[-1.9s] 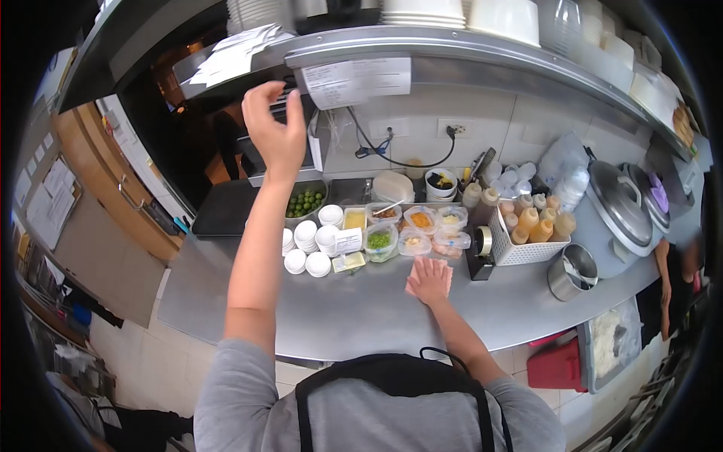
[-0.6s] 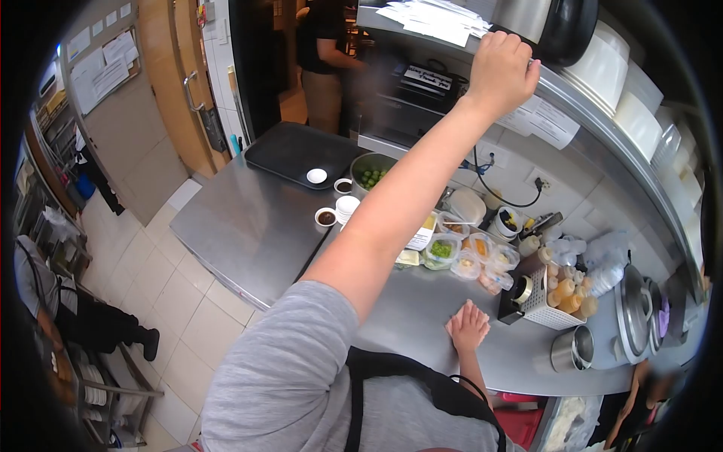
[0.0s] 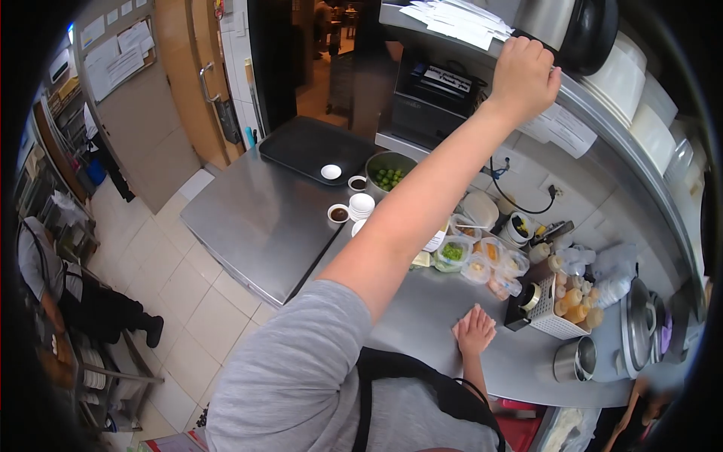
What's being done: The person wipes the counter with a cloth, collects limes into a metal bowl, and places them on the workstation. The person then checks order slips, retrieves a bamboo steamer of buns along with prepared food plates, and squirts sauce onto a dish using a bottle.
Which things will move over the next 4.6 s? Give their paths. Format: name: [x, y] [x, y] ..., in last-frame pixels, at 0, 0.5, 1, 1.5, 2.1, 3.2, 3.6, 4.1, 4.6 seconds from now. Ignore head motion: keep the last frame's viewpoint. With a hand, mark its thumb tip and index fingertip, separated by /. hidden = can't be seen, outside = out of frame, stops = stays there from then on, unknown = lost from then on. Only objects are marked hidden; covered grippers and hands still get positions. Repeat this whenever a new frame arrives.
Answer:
pink cloth: [473, 329] [472, 329] [472, 337] [503, 371] [504, 371] [503, 371] [504, 371] [510, 369] [476, 370]
right hand: [462, 320]/[477, 307] [461, 320]/[476, 307] [463, 326]/[478, 313] [506, 356]/[521, 357] [506, 357]/[521, 356] [505, 357]/[520, 356] [504, 356]/[519, 355] [508, 353]/[524, 351] [467, 358]/[487, 353]

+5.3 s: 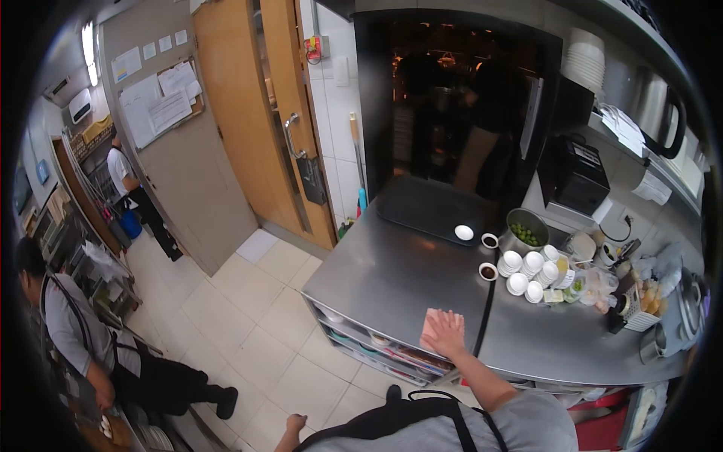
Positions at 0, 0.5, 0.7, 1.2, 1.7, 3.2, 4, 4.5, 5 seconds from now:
pink cloth: [439, 330] [409, 259] [347, 271] [407, 303] [452, 311] [375, 241] [350, 296] [411, 330] [458, 384]
left hand: [309, 413]/[304, 417] [310, 358]/[307, 357] [300, 303]/[295, 301] [326, 273]/[322, 262] [328, 273]/[323, 260] [331, 273]/[327, 261] [329, 275]/[325, 263] [328, 274]/[324, 263] [388, 317]/[392, 308]
right hand: [424, 333]/[431, 312] [395, 253]/[406, 240] [339, 273]/[341, 259] [385, 292]/[396, 275] [433, 286]/[453, 280] [367, 235]/[374, 225] [342, 285]/[350, 276] [393, 317]/[405, 305] [461, 379]/[471, 372]

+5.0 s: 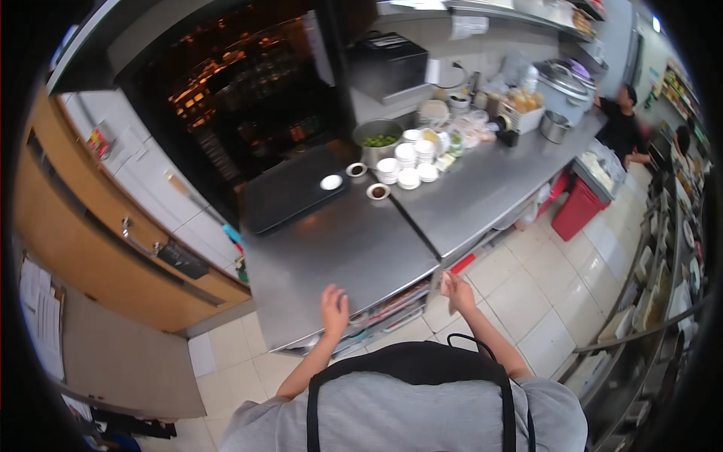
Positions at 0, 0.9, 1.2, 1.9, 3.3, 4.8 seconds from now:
pink cloth: [447, 284] [469, 192] stops
left hand: [348, 297]/[342, 288] [527, 191]/[523, 183] [609, 225]/[608, 222] [577, 232]/[570, 228] [693, 254]/[692, 257] [644, 315]/[641, 323]
right hand: [448, 278]/[448, 266] [596, 282]/[599, 282] [585, 325]/[584, 330] [654, 286]/[654, 288] unknown

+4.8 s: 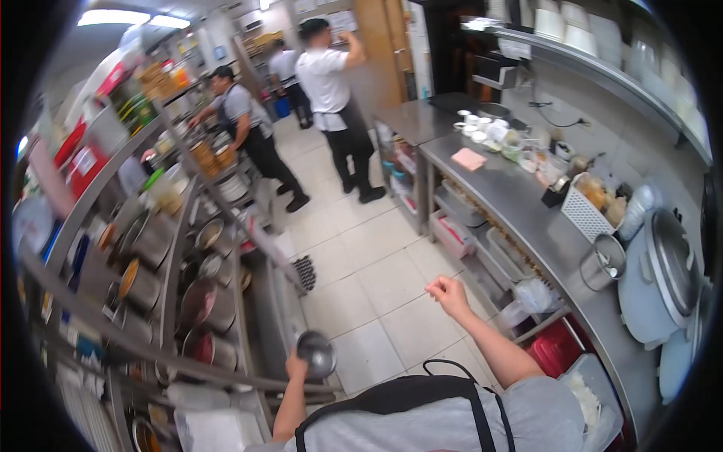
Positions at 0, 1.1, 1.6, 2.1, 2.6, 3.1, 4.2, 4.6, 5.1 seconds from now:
small metal bowl: [314, 355] [311, 222] [279, 237] [280, 167] [293, 136] [291, 111] [252, 95] [238, 70] [227, 72]
left hand: [301, 357]/[295, 347] [300, 224]/[298, 219] [281, 234]/[280, 238] [276, 168]/[270, 168] [287, 138]/[287, 138] [286, 113]/[287, 114] [250, 98]/[247, 100] [240, 91]/[238, 92] [221, 81]/[217, 81]
right hand: [426, 285]/[429, 289] [447, 247]/[451, 249] [343, 144]/[342, 145] [318, 125]/[320, 124] [304, 104]/[305, 102] [341, 132]/[342, 132] [256, 94]/[255, 95] [242, 72]/[240, 68] [229, 71]/[226, 70]

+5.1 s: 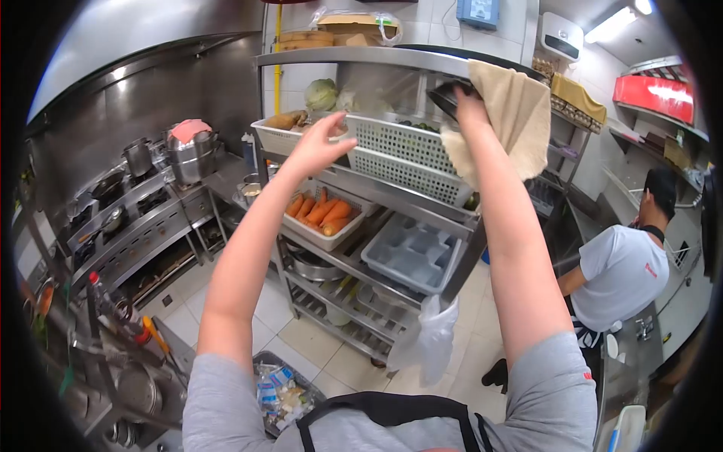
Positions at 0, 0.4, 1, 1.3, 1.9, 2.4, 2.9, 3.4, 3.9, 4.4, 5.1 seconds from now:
small metal bowl: [451, 101] [462, 117] [459, 118] [455, 122] [449, 125] [452, 130] [457, 139] [443, 134] [448, 121] [444, 111] [351, 107]
bunch of green limes: [416, 125] [416, 125] [415, 127] [434, 130] [435, 129] [425, 127] [450, 130] [440, 126] [448, 108] [444, 97] [376, 156]
left hand: [354, 139]/[343, 112] [388, 110]/[367, 107] [389, 131]/[386, 127] [419, 132]/[404, 129] [428, 135]/[425, 125] [406, 141]/[413, 120] [432, 127]/[437, 125] [408, 113]/[409, 105] [397, 105]/[399, 103] [404, 91]/[400, 98] [306, 70]/[327, 70]
right hand: [463, 98]/[453, 79] [475, 109]/[473, 86] [471, 124]/[479, 100] [462, 123]/[468, 102] [462, 135]/[461, 133] [470, 129]/[471, 124] [468, 131]/[469, 135] [474, 128]/[472, 129] [478, 120]/[474, 122] [475, 112]/[467, 117] [387, 94]/[386, 103]

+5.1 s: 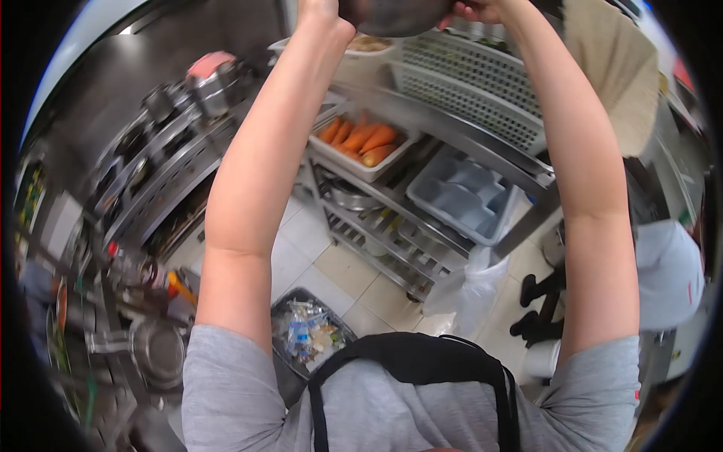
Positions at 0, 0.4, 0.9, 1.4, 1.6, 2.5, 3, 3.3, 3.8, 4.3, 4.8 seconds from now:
small metal bowl: [395, 11] [289, 196] outside outside outside hidden hidden hidden hidden hidden hidden
bunch of green limes: [405, 79] [277, 188] outside outside outside hidden hidden hidden hidden hidden hidden
left hand: outside [198, 231]/[221, 193] outside outside unknown
right hand: outside/[445, 10] [331, 147]/[323, 145] [332, 436]/[314, 433] outside outside unknown

